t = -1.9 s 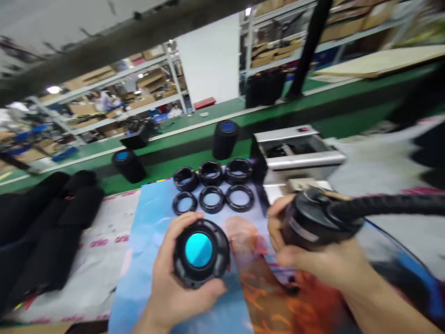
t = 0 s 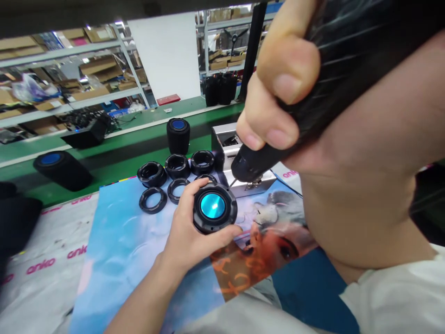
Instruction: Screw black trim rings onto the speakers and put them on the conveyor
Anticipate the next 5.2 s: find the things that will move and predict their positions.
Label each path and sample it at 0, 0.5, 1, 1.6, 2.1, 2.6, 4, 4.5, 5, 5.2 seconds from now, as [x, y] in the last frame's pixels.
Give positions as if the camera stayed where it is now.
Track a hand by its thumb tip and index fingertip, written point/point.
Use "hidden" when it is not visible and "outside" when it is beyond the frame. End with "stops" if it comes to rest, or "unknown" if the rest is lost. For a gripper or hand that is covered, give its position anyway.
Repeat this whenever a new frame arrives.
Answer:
black electric screwdriver: hidden hidden hidden [314, 95] [293, 108] hidden hidden hidden [209, 89] hidden
black speaker with blue cone: [213, 208] [213, 206] [212, 205] [213, 205] [212, 203] [212, 201] [211, 199] [209, 201] [212, 207] [213, 200]
left hand: [241, 226]/[208, 181] [243, 224]/[209, 181] [240, 222]/[209, 181] [243, 231]/[206, 179] [243, 229]/[206, 178] [234, 220]/[206, 177] [237, 219]/[208, 178] [237, 217]/[214, 186] [233, 215]/[213, 191] [233, 218]/[207, 176]

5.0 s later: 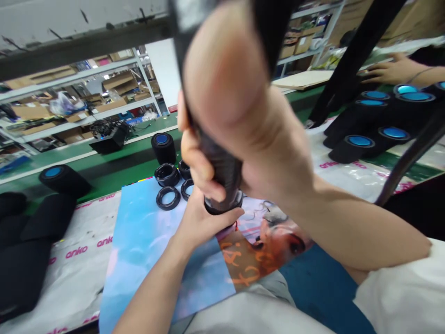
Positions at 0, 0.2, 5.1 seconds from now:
black electric screwdriver: [222, 102] [320, 95] hidden
left hand: [242, 208]/[224, 186] [242, 210]/[218, 173] [118, 181]/[108, 170]

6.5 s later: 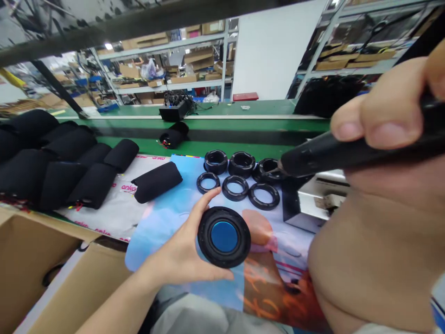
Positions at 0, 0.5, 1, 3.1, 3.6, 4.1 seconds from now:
black electric screwdriver: hidden [396, 182] hidden hidden [269, 215] [281, 220]
black speaker with blue cone: [224, 238] [227, 247] [222, 238] [227, 225] [226, 225] [230, 226]
black trim ring: [235, 187] [235, 187] [232, 187] [222, 223] [221, 222] [225, 224]
left hand: [240, 286]/[219, 188] [233, 289]/[231, 211] [237, 280]/[219, 202] [238, 276]/[213, 183] [239, 274]/[220, 184] [237, 279]/[217, 186]

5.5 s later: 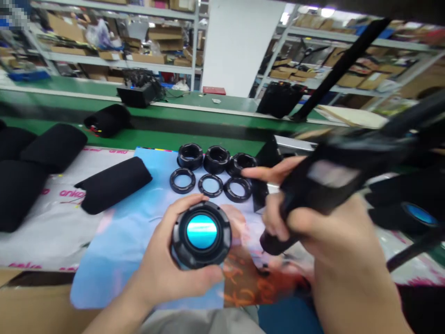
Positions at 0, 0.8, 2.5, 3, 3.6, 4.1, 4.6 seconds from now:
black electric screwdriver: [320, 186] outside hidden hidden outside outside outside
black speaker with blue cone: [202, 235] [266, 229] [279, 229] [278, 230] [282, 231] stops
black trim ring: [202, 235] [266, 229] [279, 228] [278, 229] [282, 231] stops
left hand: [229, 271]/[204, 200] [290, 262]/[260, 196] [312, 268]/[277, 197] [313, 270]/[276, 198] [319, 277]/[280, 199] [313, 272]/[280, 198] [316, 275]/[281, 199]
right hand: [276, 218]/[271, 176] [438, 206]/[383, 202] unknown

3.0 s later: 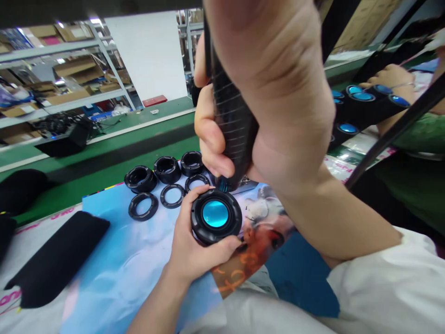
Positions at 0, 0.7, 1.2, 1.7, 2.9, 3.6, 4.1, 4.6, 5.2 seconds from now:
black electric screwdriver: [233, 102] [297, 82] [287, 98] [286, 98] hidden hidden hidden [286, 98] [325, 92]
left hand: [245, 236]/[209, 188] [249, 240]/[210, 188] [245, 238]/[209, 188] [247, 239]/[210, 188] [244, 236]/[213, 189] [246, 235]/[227, 212] [246, 239]/[208, 188] stops

